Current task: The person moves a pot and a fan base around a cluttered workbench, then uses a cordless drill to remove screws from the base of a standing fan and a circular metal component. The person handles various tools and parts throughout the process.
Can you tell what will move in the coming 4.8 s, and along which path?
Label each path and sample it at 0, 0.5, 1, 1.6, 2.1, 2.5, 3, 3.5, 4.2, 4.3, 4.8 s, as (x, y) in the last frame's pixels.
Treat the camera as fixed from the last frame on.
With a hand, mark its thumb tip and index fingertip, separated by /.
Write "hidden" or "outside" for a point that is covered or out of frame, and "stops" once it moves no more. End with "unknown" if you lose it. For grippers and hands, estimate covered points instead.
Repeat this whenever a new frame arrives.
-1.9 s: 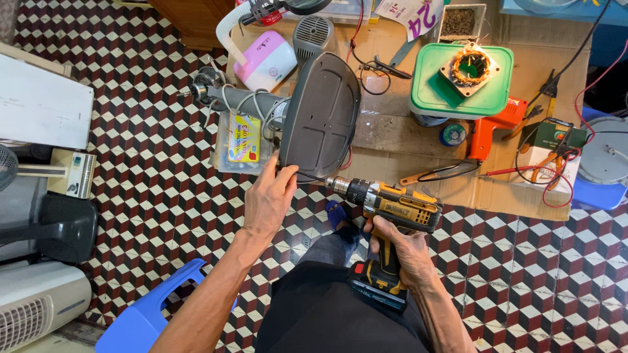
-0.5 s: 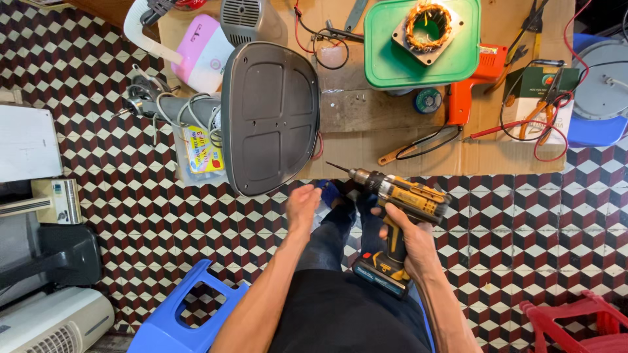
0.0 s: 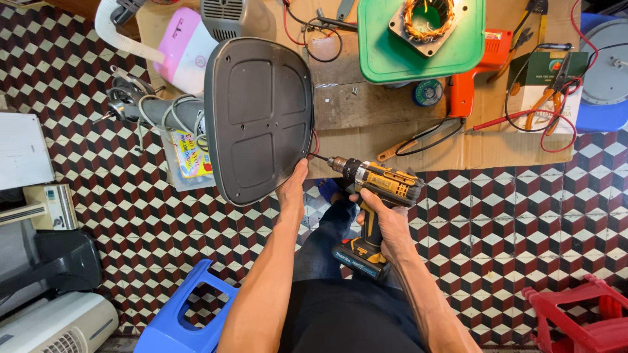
yellow and black cordless drill: (381, 188) (374, 183) (375, 182) (375, 180) (375, 179) (382, 168) stops
right hand: (363, 193)/(363, 184) (359, 187)/(358, 181) (360, 187)/(357, 182) (359, 185)/(358, 179) (359, 184)/(357, 178) (370, 170)/(367, 172) (369, 170)/(366, 173) (368, 174)/(363, 175) stops

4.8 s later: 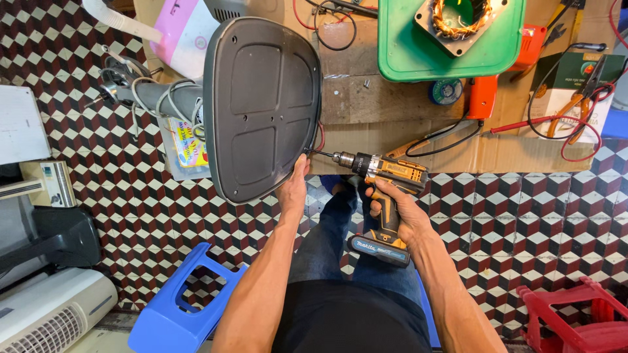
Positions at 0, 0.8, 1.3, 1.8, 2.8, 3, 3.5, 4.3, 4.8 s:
yellow and black cordless drill: (391, 177) (398, 177) (400, 124) (399, 117) (397, 115) (399, 115) stops
gray standing fan with dark base: (262, 109) (265, 107) (263, 119) (263, 119) (263, 119) (262, 121) stops
left hand: (303, 153)/(303, 151) (305, 161)/(301, 156) (315, 174)/(312, 161) (265, 20)/outside (246, 23)/(228, 41) stops
right hand: (378, 180)/(372, 179) (387, 179)/(378, 177) (390, 124)/(386, 123) (384, 117)/(379, 116) (381, 117)/(377, 116) (381, 117)/(376, 115) (381, 118)/(377, 117) (384, 113)/(379, 113) (385, 110)/(382, 111)

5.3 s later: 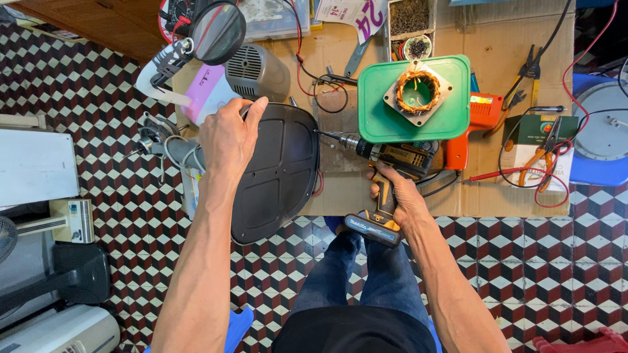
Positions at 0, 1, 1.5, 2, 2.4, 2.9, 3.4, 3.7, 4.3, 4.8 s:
yellow and black cordless drill: (394, 164) (403, 186) (422, 212) (459, 226) (583, 266) outside outside outside outside outside
white wire with metal terminal: (618, 123) (618, 123) (618, 123) (618, 123) (618, 123) (618, 123) (618, 123) (618, 123) outside outside
left hand: (263, 100)/(250, 110) (263, 92)/(247, 87) (336, 148)/(344, 153) (349, 135)/(348, 138) (354, 146)/(357, 148) (441, 205)/(432, 226) outside outside outside outside
right hand: (379, 164)/(379, 164) (389, 186)/(387, 182) (409, 214)/(403, 207) (447, 229)/(437, 222) (575, 261)/(564, 249) outside outside outside outside outside

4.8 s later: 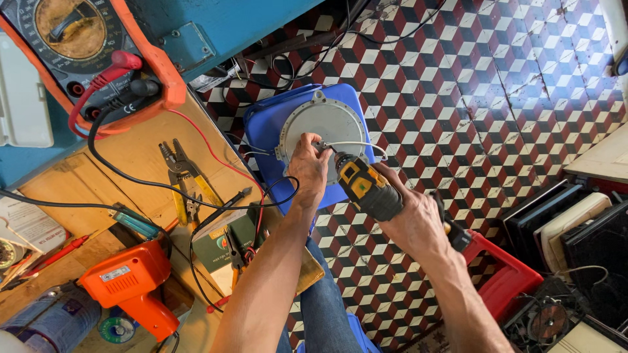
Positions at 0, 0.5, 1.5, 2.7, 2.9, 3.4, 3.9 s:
yellow and black cordless drill: (371, 189) (380, 162) (365, 146) (367, 148) (367, 149) (367, 148) (354, 134)
white wire with metal terminal: (358, 143) (336, 141) (332, 129) hidden hidden hidden hidden
left hand: (332, 150)/(318, 139) (329, 149)/(317, 137) (322, 139)/(315, 134) (313, 133)/(306, 127) stops
right hand: (374, 205)/(377, 167) (371, 179)/(381, 167) (357, 168)/(368, 167) (356, 173)/(361, 167) (356, 172)/(361, 166) (357, 172)/(362, 166) (352, 157)/(360, 134)

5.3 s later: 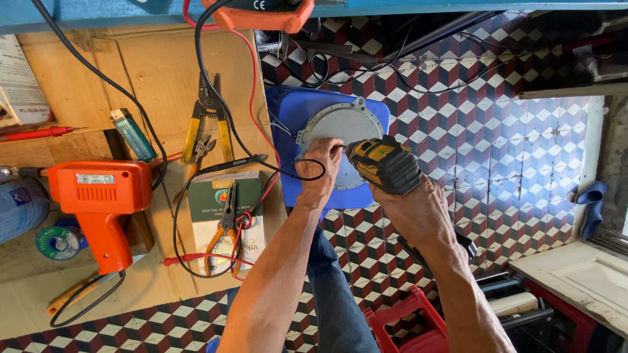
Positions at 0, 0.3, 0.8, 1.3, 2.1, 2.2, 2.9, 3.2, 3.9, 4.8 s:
yellow and black cordless drill: (386, 167) (387, 168) (440, 231) (451, 258) (433, 263) (428, 259) (435, 271) (422, 316) outside outside
white wire with metal terminal: hidden hidden (364, 160) (364, 160) (372, 170) (374, 170) (349, 93) (258, 146) (40, 225) (68, 226)
left hand: (340, 147)/(339, 142) (338, 147)/(335, 144) (324, 153)/(320, 152) (337, 169)/(335, 165) (347, 172)/(348, 159) (350, 168)/(350, 161) (349, 184)/(346, 177) (243, 281)/(243, 276) (82, 310)/(99, 282) (210, 267)/(230, 262)
right hand: (373, 187)/(382, 182) (374, 188)/(383, 187) (411, 238)/(412, 227) (423, 265)/(423, 254) (411, 271)/(409, 256) (405, 265)/(405, 254) (412, 281)/(409, 266) (394, 323)/(393, 306) outside/(345, 343) outside

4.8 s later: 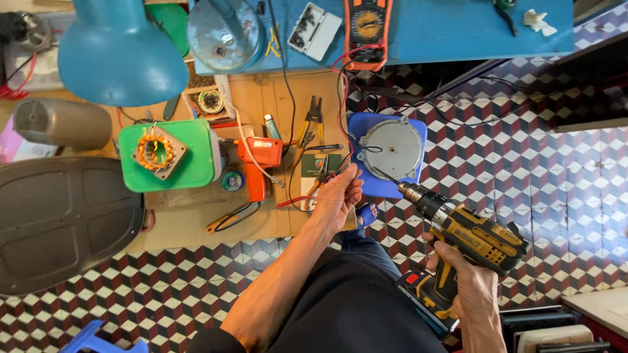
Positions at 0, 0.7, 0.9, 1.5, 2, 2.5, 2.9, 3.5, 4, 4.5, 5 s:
yellow and black cordless drill: (467, 240) (432, 229) (429, 229) (446, 244) (482, 262) (470, 200) (463, 193) (466, 185) (467, 157) (464, 153) (462, 148)
left hand: (352, 168)/(358, 174) (324, 173)/(330, 177) (319, 171)/(327, 178) (346, 171)/(349, 184) (413, 182)/(415, 189) (422, 158)/(428, 162) (422, 154)/(427, 157) (420, 158)/(422, 161) (402, 169)/(402, 167) (404, 166)/(405, 168) (404, 161)/(405, 166)
right hand: (440, 246)/(442, 230) (407, 242)/(404, 226) (403, 243)/(401, 228) (422, 254)/(418, 245) (461, 270)/(463, 260) (460, 211)/(478, 188) (454, 203)/(468, 183) (458, 196)/(465, 190) (461, 168)/(467, 171) (450, 164)/(455, 162) (448, 162)/(451, 155)

